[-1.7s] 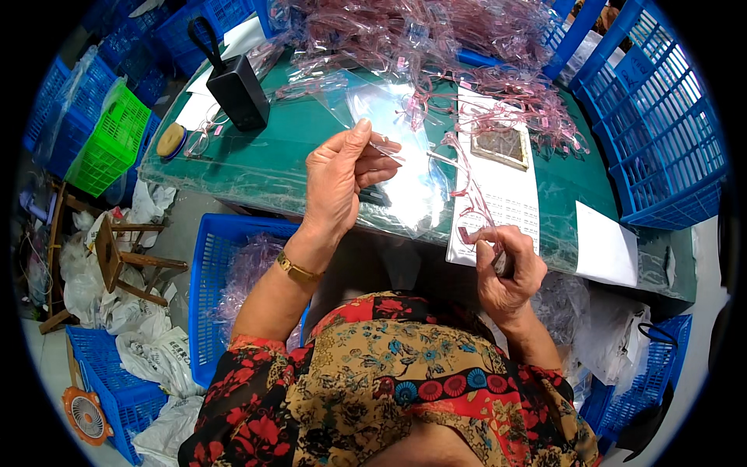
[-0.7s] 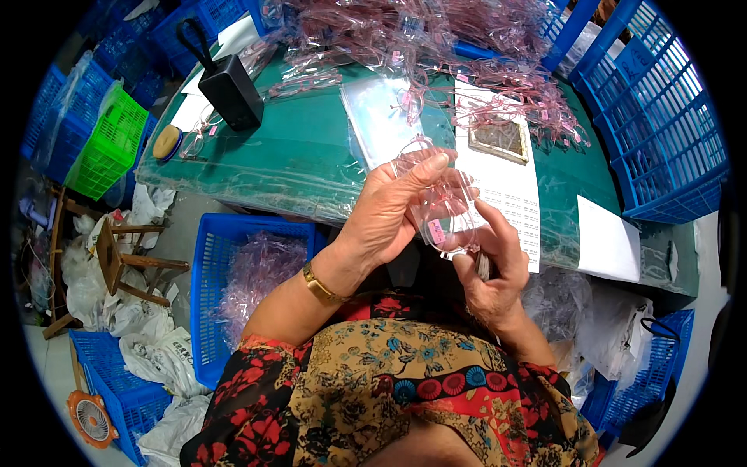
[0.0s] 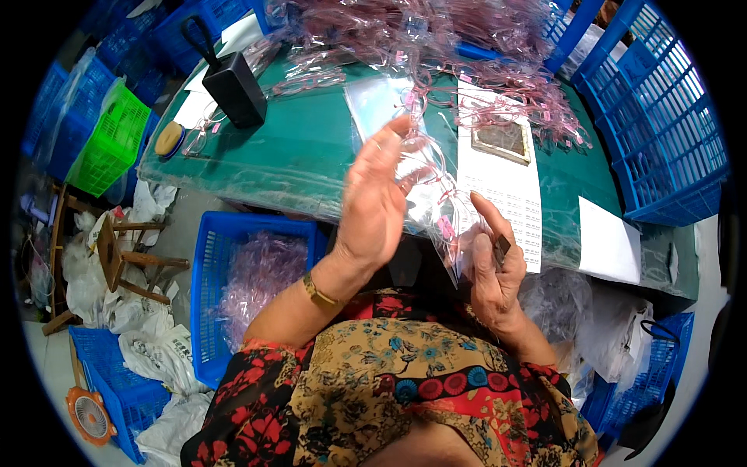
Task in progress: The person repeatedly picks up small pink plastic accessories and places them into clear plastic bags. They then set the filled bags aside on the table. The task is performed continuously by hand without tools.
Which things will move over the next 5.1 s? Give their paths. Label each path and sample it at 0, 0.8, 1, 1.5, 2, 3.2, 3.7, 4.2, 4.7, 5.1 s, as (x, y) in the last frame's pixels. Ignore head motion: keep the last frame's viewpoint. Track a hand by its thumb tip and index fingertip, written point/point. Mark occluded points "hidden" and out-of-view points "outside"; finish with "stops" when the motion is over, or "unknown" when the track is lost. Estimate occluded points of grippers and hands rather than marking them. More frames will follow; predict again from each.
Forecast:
pink-framed glasses: (438, 196) (283, 244) hidden hidden hidden hidden hidden hidden hidden hidden
clear plastic bag: (441, 214) (292, 250) hidden hidden hidden hidden hidden hidden hidden hidden
pink-framed glasses: hidden (497, 111) (497, 111) (493, 111) (466, 133) (434, 184) (434, 183) (439, 180) (440, 172) (442, 180)
small flat metal scraper: (500, 249) (464, 285) (516, 239) (503, 181) (493, 185) (459, 195) (464, 194) (463, 194) (493, 180) (492, 179)
left hand: (390, 137)/(414, 124) (248, 168)/(258, 163) (233, 232)/(222, 216) (470, 115)/(463, 94) (434, 108)/(448, 119) (415, 165)/(433, 176) (418, 164)/(430, 177) (424, 187)/(433, 178) (410, 183)/(425, 172) (413, 186)/(422, 176)
right hand: (476, 240)/(472, 198) (439, 291)/(431, 240) (497, 240)/(493, 211) (498, 174)/(510, 182) (484, 183)/(505, 188) (429, 193)/(456, 197) (431, 194)/(459, 197) (432, 193)/(460, 194) (468, 179)/(472, 164) (467, 181)/(459, 180)

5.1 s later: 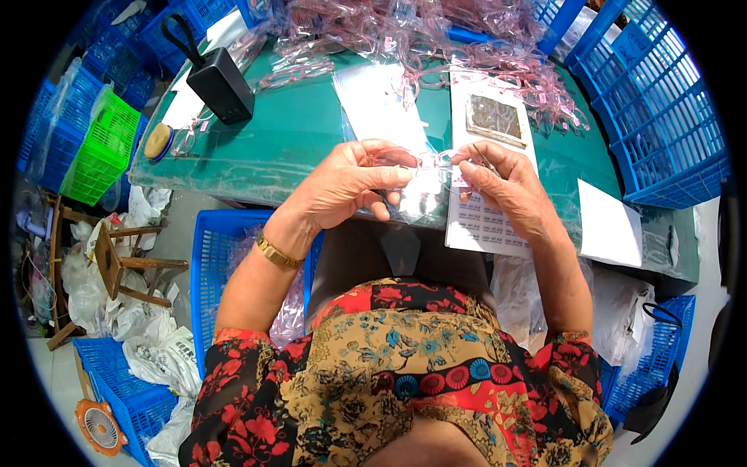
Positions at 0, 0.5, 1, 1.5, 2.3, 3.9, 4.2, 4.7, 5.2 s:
pink-framed glasses: (437, 166) (454, 144) (457, 137) (475, 152) (458, 178) (436, 168) (438, 174) (396, 205) (250, 252)
clear plastic bag: hidden (377, 121) (371, 112) (342, 98) (379, 118) (439, 180) (441, 188) (402, 215) (259, 262)
small flat metal scraper: (488, 163) (506, 152) (516, 152) (533, 171) (504, 239) (482, 224) (482, 230) (472, 264) (479, 252)
left hand: (407, 173)/(415, 163) (339, 102)/(318, 114) (345, 116)/(330, 124) (338, 106)/(362, 125) (371, 119)/(404, 133) (454, 171)/(466, 170) (455, 178)/(468, 178) (356, 121)/(377, 128) (228, 202)/(241, 197)
right hand: (463, 166)/(455, 165) (485, 156)/(476, 152) (495, 153)/(485, 150) (512, 165)/(502, 159) (475, 220)/(488, 199) (455, 214)/(487, 158) (459, 211)/(475, 167) (445, 239)/(431, 220) (452, 238)/(444, 213)

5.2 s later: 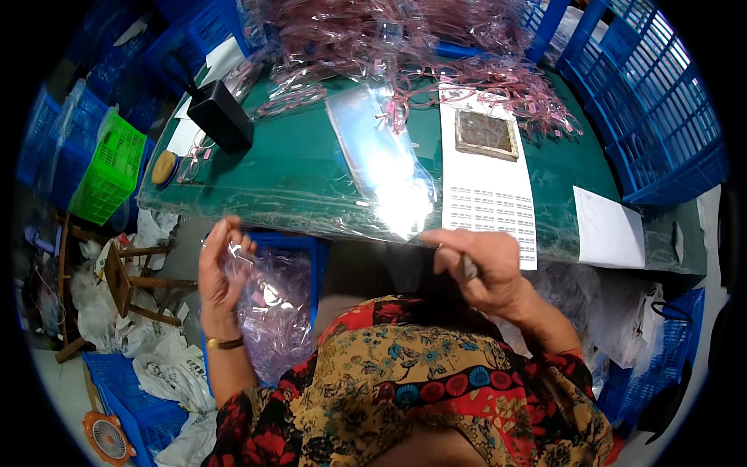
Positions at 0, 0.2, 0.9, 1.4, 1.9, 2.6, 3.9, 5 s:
pink-framed glasses: (404, 103) (404, 103) (409, 121) (420, 113) (409, 138) (450, 152) (446, 179) (447, 184)
small flat metal scraper: (468, 267) (483, 189) (488, 189) (482, 189) (490, 183) (505, 171) (483, 195) (480, 192)
left hand: (232, 228)/(244, 223) (230, 253)/(219, 244) (406, 104)/(393, 119) (408, 118)/(412, 126) (421, 153)/(434, 154) (464, 175)/(468, 166) (412, 168)/(438, 169) (426, 184)/(438, 172)
right hand: (442, 255)/(431, 232) (480, 200)/(481, 191) (480, 183)/(497, 189) (469, 190)/(494, 194) (465, 179)/(478, 200) (475, 156)/(493, 164) (450, 192)/(473, 195) (455, 187)/(482, 191)

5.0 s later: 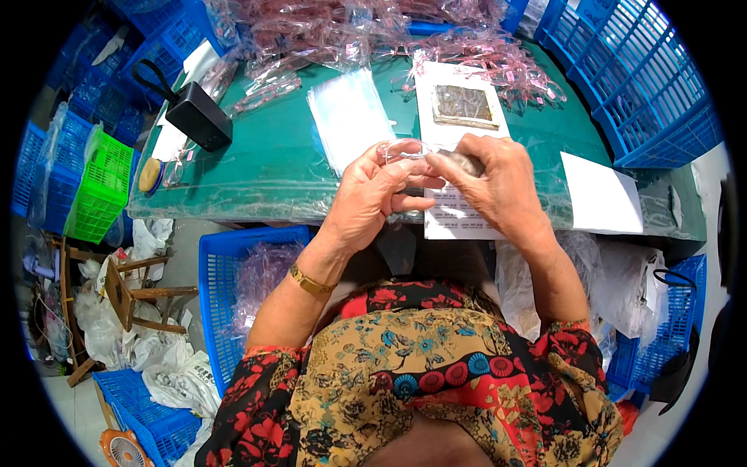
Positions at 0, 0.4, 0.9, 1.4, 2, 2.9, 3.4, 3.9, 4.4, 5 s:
pink-framed glasses: (427, 158) (423, 149) (421, 151) stops
small flat metal scraper: (463, 163) (494, 152) (468, 155) (454, 161) (455, 159) (451, 154) (452, 154) (478, 133) (474, 135) (462, 147)
left hand: (406, 159)/(419, 147) (388, 152)/(402, 139) (373, 143)/(404, 142) (378, 143)/(406, 143) (381, 144)/(408, 145) (382, 141)/(413, 146) (390, 146)/(412, 146) (392, 154)/(404, 141) (388, 137)/(397, 133) (292, 117)/(308, 123)
right hand: (436, 160)/(465, 163) (464, 144)/(462, 141) (442, 145)/(459, 149) (430, 156)/(447, 159) (415, 166)/(443, 169) (417, 161)/(450, 164) (419, 162)/(452, 163) (446, 141)/(456, 131) (451, 140)/(449, 148) (445, 154)/(450, 159)

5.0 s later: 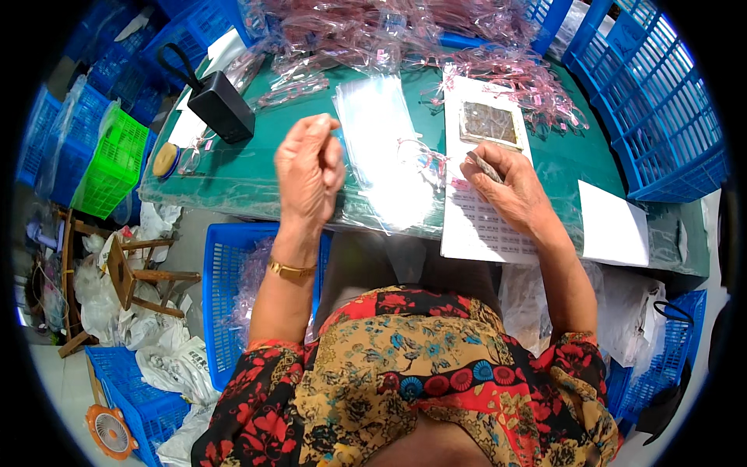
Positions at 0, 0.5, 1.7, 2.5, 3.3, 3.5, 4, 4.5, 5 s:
pink-framed glasses: (441, 163) (454, 149) (437, 156) (473, 170) (446, 176) (451, 174) (428, 187) (438, 169) (395, 214)
clear plastic bag: (379, 134) (379, 134) (370, 114) (369, 116) (387, 104) (444, 156) (438, 198) (452, 197) (408, 234)
small flat metal scraper: (486, 167) (509, 164) (473, 153) (519, 229) (497, 225) (502, 224) (493, 237) (497, 235) (462, 262)
left hand: (320, 119)/(336, 127) (356, 125)/(330, 137) (345, 121)/(330, 151) (349, 118)/(382, 124) (398, 130)/(433, 132) (428, 156)/(454, 156) (426, 146)/(446, 146) (414, 143)/(418, 121) (362, 124)/(381, 127)
right hand: (468, 173)/(473, 178) (484, 158)/(486, 169) (453, 157)/(462, 160) (491, 211)/(501, 204) (469, 212)/(487, 173) (474, 209)/(494, 168) (459, 232)/(484, 173) (465, 226)/(465, 179) (439, 262)/(413, 224)

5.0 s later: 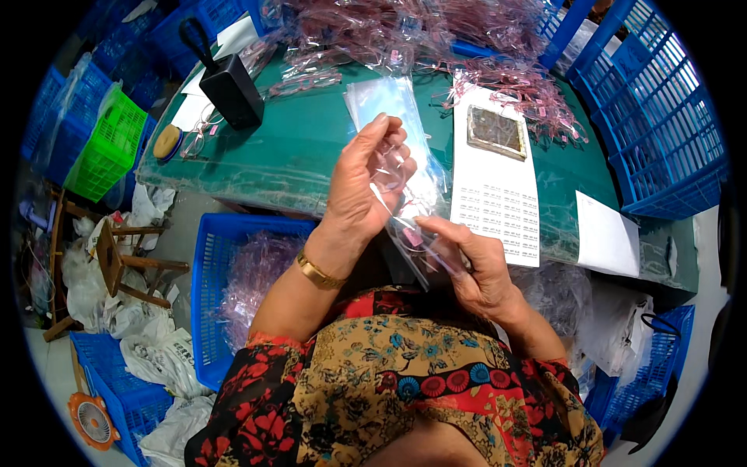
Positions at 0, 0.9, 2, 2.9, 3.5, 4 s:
small flat metal scraper: (465, 262) (508, 178) (511, 194) (474, 234) stops
left hand: (376, 119)/(394, 125) (408, 114)/(394, 100) (423, 202)/(440, 219) (434, 204)/(448, 219) stops
right hand: (441, 261)/(420, 221) (506, 175)/(512, 184) (502, 192)/(521, 197) (447, 234)/(469, 233) (454, 232)/(478, 234) (452, 236)/(476, 235)

